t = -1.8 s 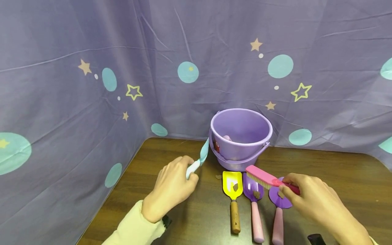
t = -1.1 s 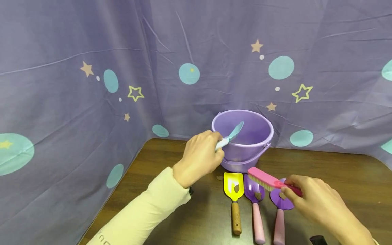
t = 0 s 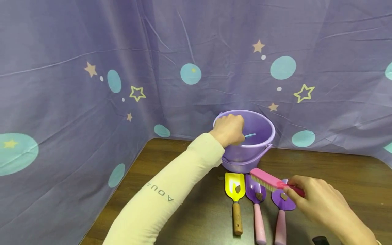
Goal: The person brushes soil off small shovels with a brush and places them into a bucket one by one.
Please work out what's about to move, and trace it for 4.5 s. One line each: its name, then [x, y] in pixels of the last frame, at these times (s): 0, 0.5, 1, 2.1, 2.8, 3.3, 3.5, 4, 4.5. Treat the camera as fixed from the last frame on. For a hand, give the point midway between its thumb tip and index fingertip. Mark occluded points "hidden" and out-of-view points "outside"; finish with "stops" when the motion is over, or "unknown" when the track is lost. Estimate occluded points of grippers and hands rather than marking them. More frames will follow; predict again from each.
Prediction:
left hand: [234, 135] [238, 138] [238, 138] [244, 141] [241, 141] [237, 143] [237, 147] [236, 166] [236, 187]

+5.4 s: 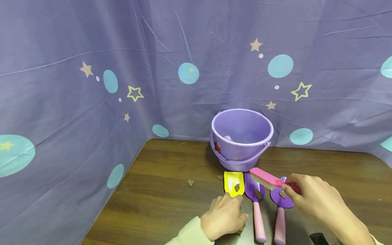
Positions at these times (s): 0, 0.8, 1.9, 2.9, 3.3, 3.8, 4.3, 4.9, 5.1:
yellow shovel with wooden handle: [234, 193] [235, 194] [234, 195] [226, 194] [221, 192] [217, 189] [219, 191] stops
pink brush: [276, 182] [276, 183] [272, 184] [257, 187] [249, 189] [240, 193] [242, 194] [245, 189] [246, 189]
left hand: [239, 213] [237, 213] [231, 214] [217, 208] [211, 203] [205, 201] [206, 202] stops
right hand: [279, 188] [278, 189] [273, 190] [259, 192] [252, 196] [243, 201] [245, 201] [247, 197] [249, 195]

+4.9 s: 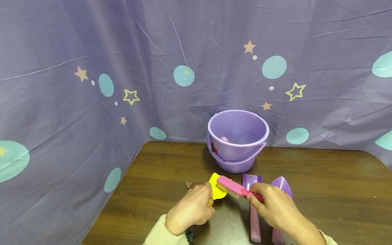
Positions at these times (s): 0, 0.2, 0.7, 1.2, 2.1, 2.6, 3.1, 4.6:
pink brush: [241, 190] [243, 189] [244, 188] [235, 194] [246, 186] [241, 188] [239, 194] [257, 182]
right hand: [244, 197] [246, 196] [247, 194] [238, 201] [247, 193] [244, 196] [242, 200] [259, 188]

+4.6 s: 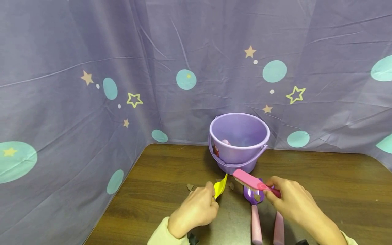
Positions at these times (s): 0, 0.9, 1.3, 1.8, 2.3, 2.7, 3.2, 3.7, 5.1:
pink brush: [258, 184] [254, 187] [244, 187] [239, 193] [247, 189] [248, 187] [240, 191] [248, 189] [245, 188]
right hand: [260, 190] [257, 195] [247, 196] [244, 202] [250, 197] [250, 194] [243, 200] [250, 196] [247, 195]

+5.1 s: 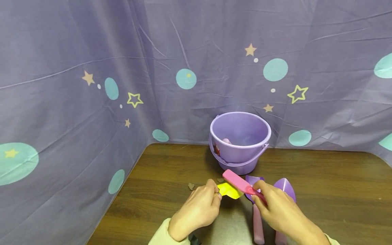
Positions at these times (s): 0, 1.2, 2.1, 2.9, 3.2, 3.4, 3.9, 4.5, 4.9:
yellow shovel with wooden handle: [224, 191] [222, 189] [220, 181] [219, 174] [221, 167] [223, 160] [228, 138] [233, 134] [244, 138]
pink brush: [246, 187] [258, 185] [268, 180] [278, 178] [278, 178] [276, 180] [273, 181] stops
left hand: [214, 194] [213, 193] [210, 186] [209, 180] [210, 174] [212, 167] [216, 145] [223, 134] [233, 135]
right hand: [249, 195] [259, 190] [270, 186] [279, 182] [279, 183] [277, 184] [275, 186] stops

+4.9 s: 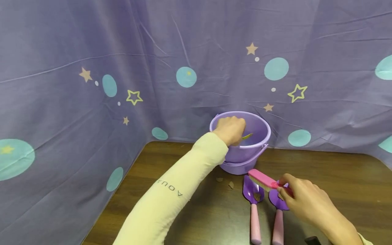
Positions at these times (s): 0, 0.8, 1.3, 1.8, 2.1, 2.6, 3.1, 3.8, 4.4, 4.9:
pink brush: [273, 183] [273, 184] [274, 184] [275, 182] [276, 181] [279, 179] [282, 178] stops
left hand: [233, 135] [232, 141] [233, 142] [234, 138] [237, 144] [235, 172] [243, 201] [258, 216] [259, 220] [252, 221]
right hand: [273, 188] [274, 188] [274, 188] [276, 187] [277, 186] [281, 184] stops

